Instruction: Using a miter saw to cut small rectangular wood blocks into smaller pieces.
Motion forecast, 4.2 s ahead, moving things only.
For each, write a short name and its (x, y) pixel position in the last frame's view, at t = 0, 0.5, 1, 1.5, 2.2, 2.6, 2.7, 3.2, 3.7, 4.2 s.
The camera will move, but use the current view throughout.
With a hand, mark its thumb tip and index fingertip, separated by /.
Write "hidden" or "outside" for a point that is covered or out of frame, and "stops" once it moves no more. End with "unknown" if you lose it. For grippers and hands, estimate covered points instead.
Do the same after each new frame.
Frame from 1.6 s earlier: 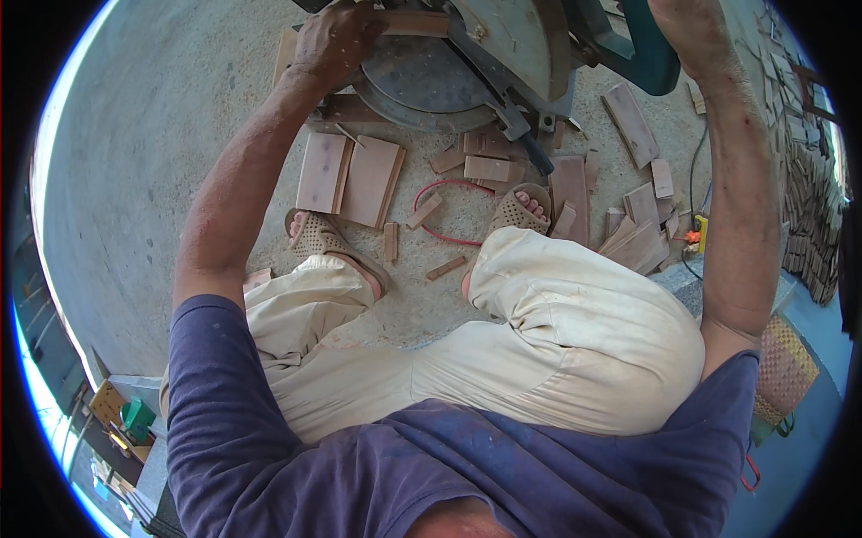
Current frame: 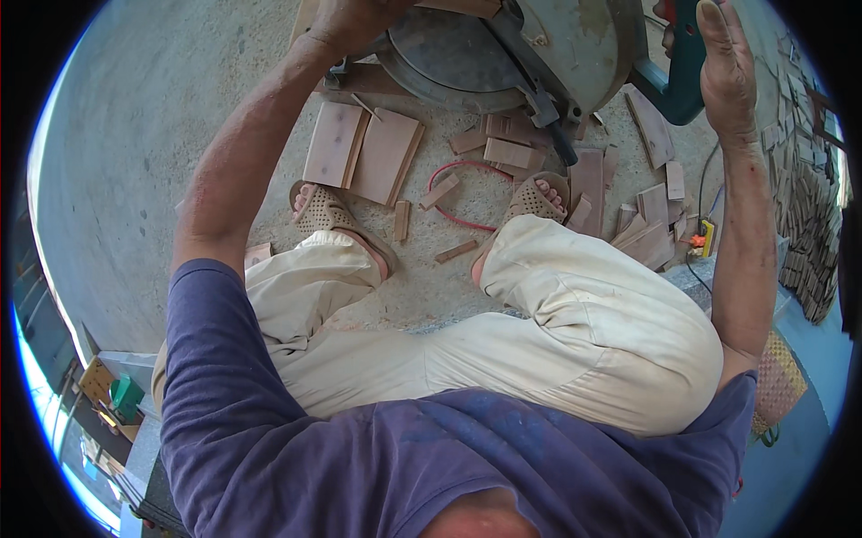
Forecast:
miter saw with teal handle: (525, 47) (513, 22) (500, 1) outside outside outside outside outside outside outside
rectangular wood block: (455, 5) (242, 121) (257, 183) stops
left hand: outside (207, 136)/(209, 142) (262, 191)/(262, 196) (322, 195)/(306, 191) (354, 166)/(338, 156) (310, 208)/(298, 214) (314, 241)/(305, 249) (264, 297)/(243, 304) (247, 319)/(248, 316) (268, 300)/(254, 310)

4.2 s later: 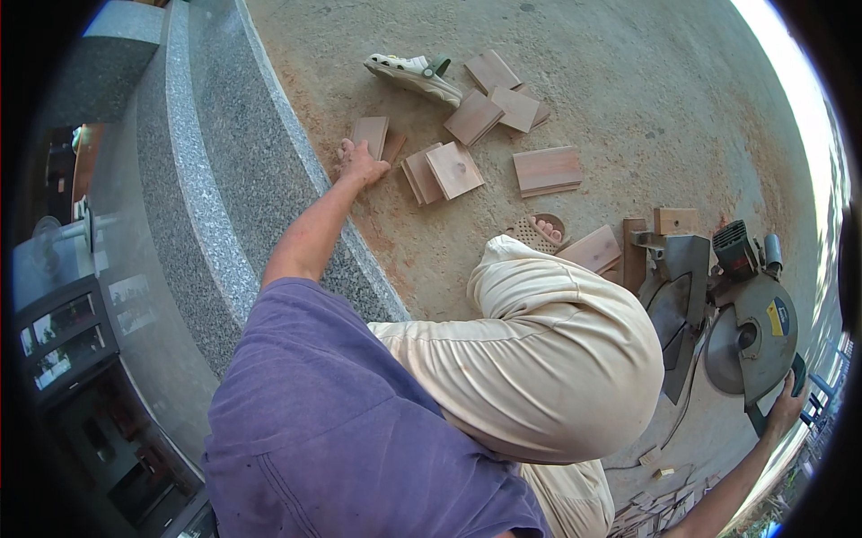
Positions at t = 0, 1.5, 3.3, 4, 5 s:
rectangular wood block: (547, 169) (547, 169) (568, 176) (563, 186) (563, 186)
small square wood block: (515, 109) (494, 87) (492, 91) hidden hidden
left hand: (389, 165)/(365, 144) (483, 119)/(478, 102) (538, 192)/(535, 165) (549, 64)/(546, 42) (584, 140)/(585, 117)

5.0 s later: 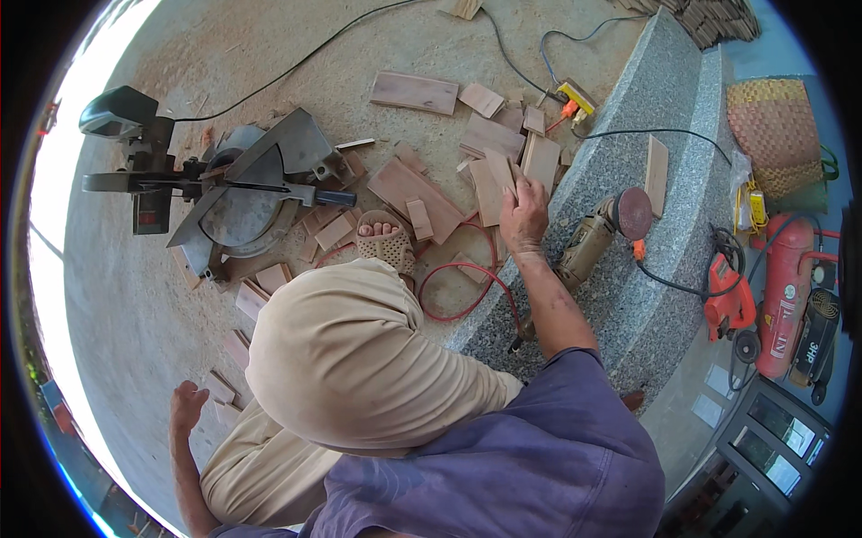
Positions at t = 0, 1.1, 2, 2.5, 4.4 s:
miter saw with teal handle: (202, 178) (202, 178) (202, 178) (202, 178) (228, 190)
wide grooved wood block: (494, 186) (484, 192) (356, 264) (211, 412) (204, 206)
left hand: (204, 394)/(196, 394) (201, 387)/(195, 390) (176, 373)/(127, 316) (186, 381)/(188, 392) (198, 230)/(197, 225)
right hand: (496, 198)/(509, 180) (494, 205)/(489, 211) (409, 133)/(370, 103) (216, 330)/(224, 309) (115, 145)/(113, 127)

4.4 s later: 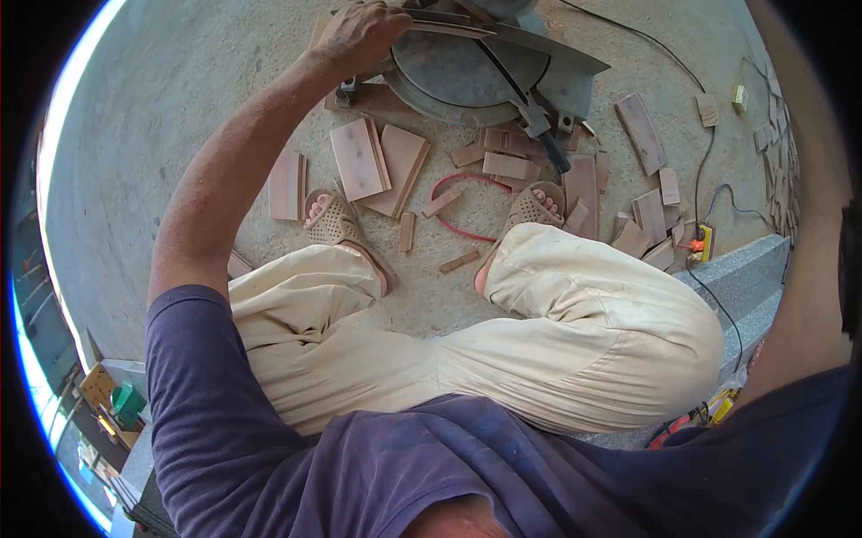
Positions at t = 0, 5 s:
miter saw with teal handle: (478, 40) (515, 55)
left hand: (389, 33)/(395, 28) (407, 23)/(402, 18)

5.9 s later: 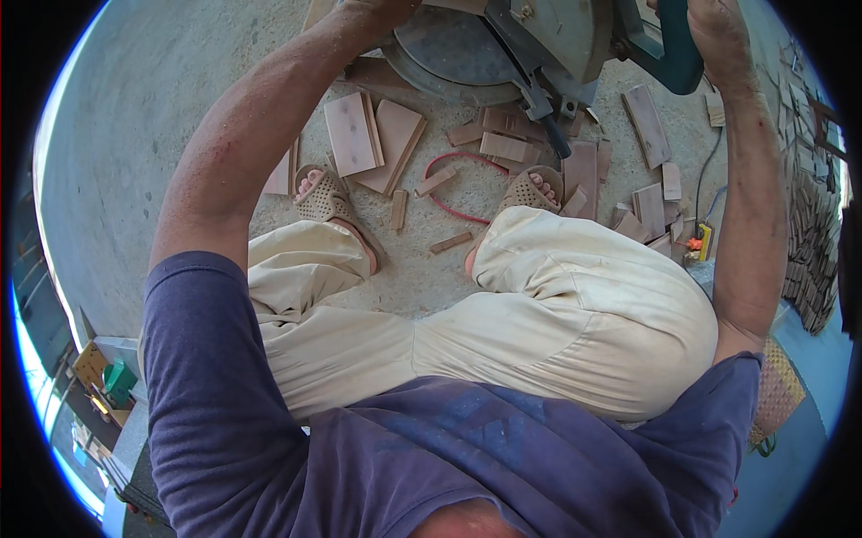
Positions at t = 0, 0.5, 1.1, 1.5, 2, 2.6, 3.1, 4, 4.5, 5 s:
miter saw with teal handle: (525, 34) (523, 43) (521, 48) (522, 47) (514, 4) outside outside outside outside outside
wide grooved wood block: (455, 5) hidden hidden hidden (426, 43) (418, 153) (286, 133) (304, 132) (295, 111) (295, 111)
left hand: outside outside outside outside (392, 46)/(384, 48) (336, 171)/(341, 174) (251, 138)/(247, 137) (283, 129)/(271, 128) (276, 124)/(276, 126) (297, 16)/(293, 37)

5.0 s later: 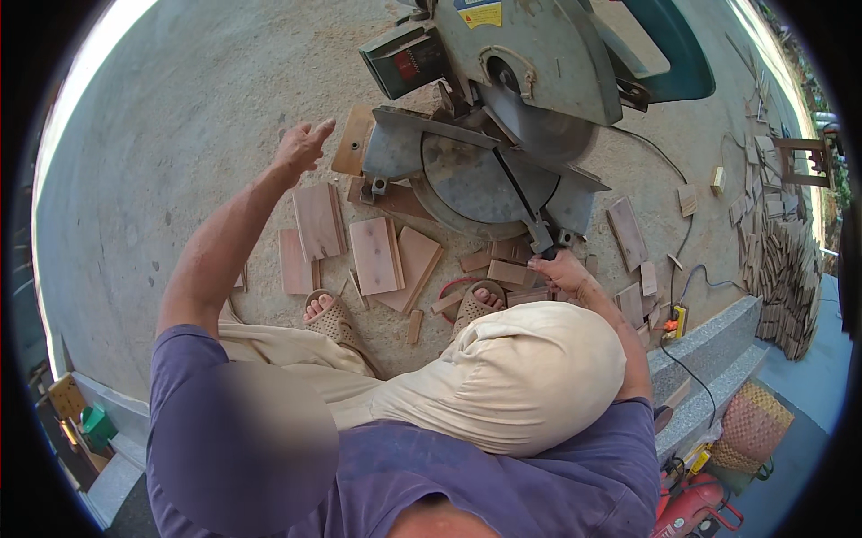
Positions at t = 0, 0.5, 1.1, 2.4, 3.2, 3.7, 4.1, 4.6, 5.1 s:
miter saw with teal handle: (505, 121) (504, 135) (504, 140) (453, 114) (460, 122) (490, 143) (496, 147) (504, 142) (491, 134)
left hand: (335, 124)/(325, 142) (357, 124)/(359, 147) (360, 122)/(362, 143) (336, 118)/(340, 127) (341, 117)/(345, 128) (354, 121)/(358, 133) (360, 119)/(362, 136) (357, 122)/(359, 144) (356, 115)/(349, 141)
right hand: (531, 262)/(533, 267) (533, 270)/(530, 274) (558, 252)/(541, 276) (543, 270)/(537, 274) (551, 265)/(540, 267) (527, 261)/(528, 257) (530, 257)/(528, 255) (526, 259)/(525, 257) (489, 265)/(489, 273)

